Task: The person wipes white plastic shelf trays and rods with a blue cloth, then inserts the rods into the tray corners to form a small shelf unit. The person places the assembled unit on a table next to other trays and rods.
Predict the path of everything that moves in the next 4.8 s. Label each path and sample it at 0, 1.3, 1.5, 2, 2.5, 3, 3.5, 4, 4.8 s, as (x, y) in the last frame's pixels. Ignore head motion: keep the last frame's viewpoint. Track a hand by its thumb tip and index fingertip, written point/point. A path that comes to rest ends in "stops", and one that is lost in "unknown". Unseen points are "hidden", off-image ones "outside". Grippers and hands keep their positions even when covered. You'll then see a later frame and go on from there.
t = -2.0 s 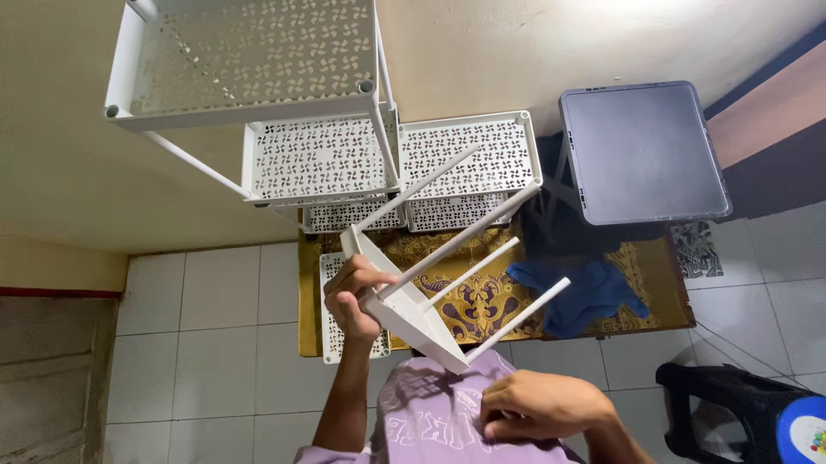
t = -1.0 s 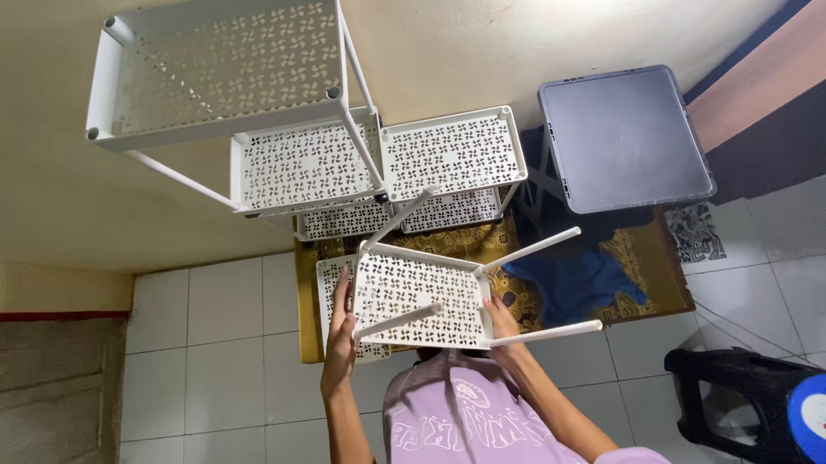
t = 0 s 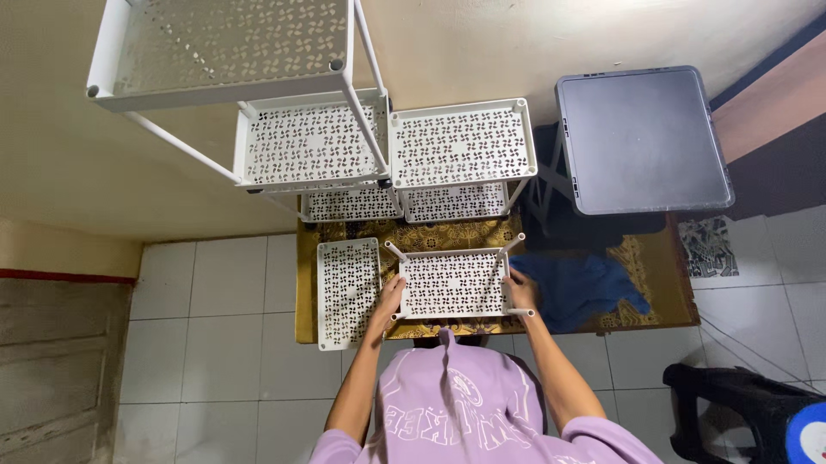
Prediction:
white perforated shelf tray: (350, 293) (322, 293) (300, 298) (208, 323) (408, 273) (402, 287) (420, 298) (444, 294) (437, 300)
left hand: (412, 263)/(413, 257) (306, 298)/(300, 298) (283, 300)/(279, 300) (278, 288)/(276, 281) (347, 251)/(357, 238) (387, 274)/(377, 257) (383, 276)/(380, 258) (369, 306)/(390, 293) (381, 305)/(398, 316)
right hand: (497, 266)/(501, 254) (458, 353)/(465, 355) (418, 346)/(427, 347) (387, 306)/(391, 270) (538, 296)/(538, 269) (534, 289)/(536, 257) (524, 290)/(532, 261) (549, 296)/(531, 285) (536, 306)/(526, 298)

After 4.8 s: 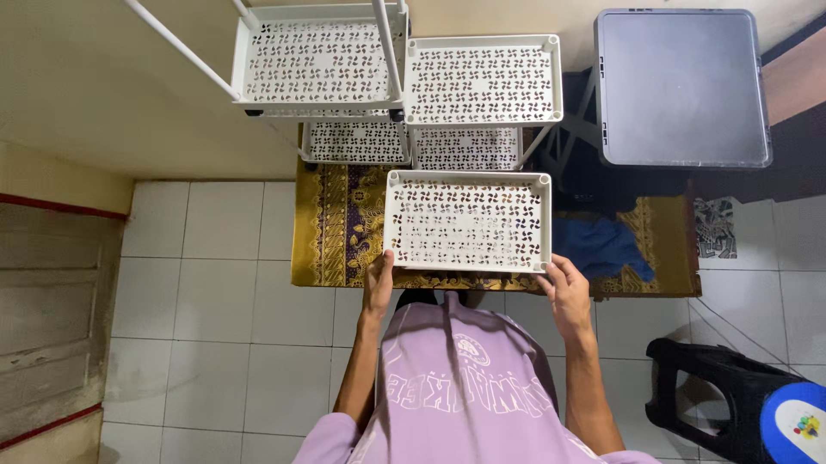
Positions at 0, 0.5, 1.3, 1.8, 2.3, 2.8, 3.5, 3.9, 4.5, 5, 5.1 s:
left hand: (386, 252)/(402, 267) (387, 255)/(396, 241) (394, 254)/(399, 239) (391, 252)/(398, 237) (391, 251)/(394, 237) (541, 183)/(550, 164) (548, 183)/(550, 177) (549, 183)/(552, 176) (547, 185)/(550, 177) (546, 193)/(552, 164) (519, 180)/(520, 150)
right hand: (551, 264)/(541, 256) (552, 265)/(542, 257) (558, 264)/(541, 261) (553, 268)/(549, 254) (564, 262)/(554, 249) (544, 198)/(555, 171) (546, 194)/(544, 186) (546, 195)/(543, 186) (547, 195)/(543, 188) (558, 192)/(540, 186) (572, 187)/(544, 185)

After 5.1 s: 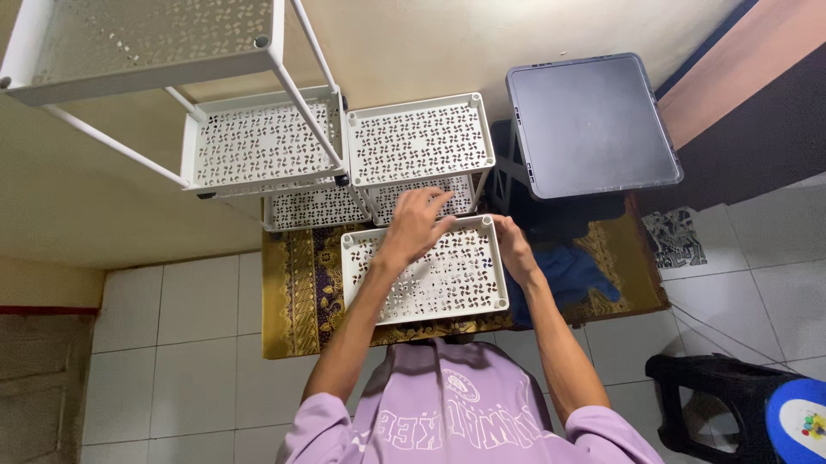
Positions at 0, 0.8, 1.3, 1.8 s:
left hand: (453, 220)/(449, 193) (343, 243)/(363, 242) stops
right hand: (504, 219)/(481, 221) (485, 217)/(475, 226) stops

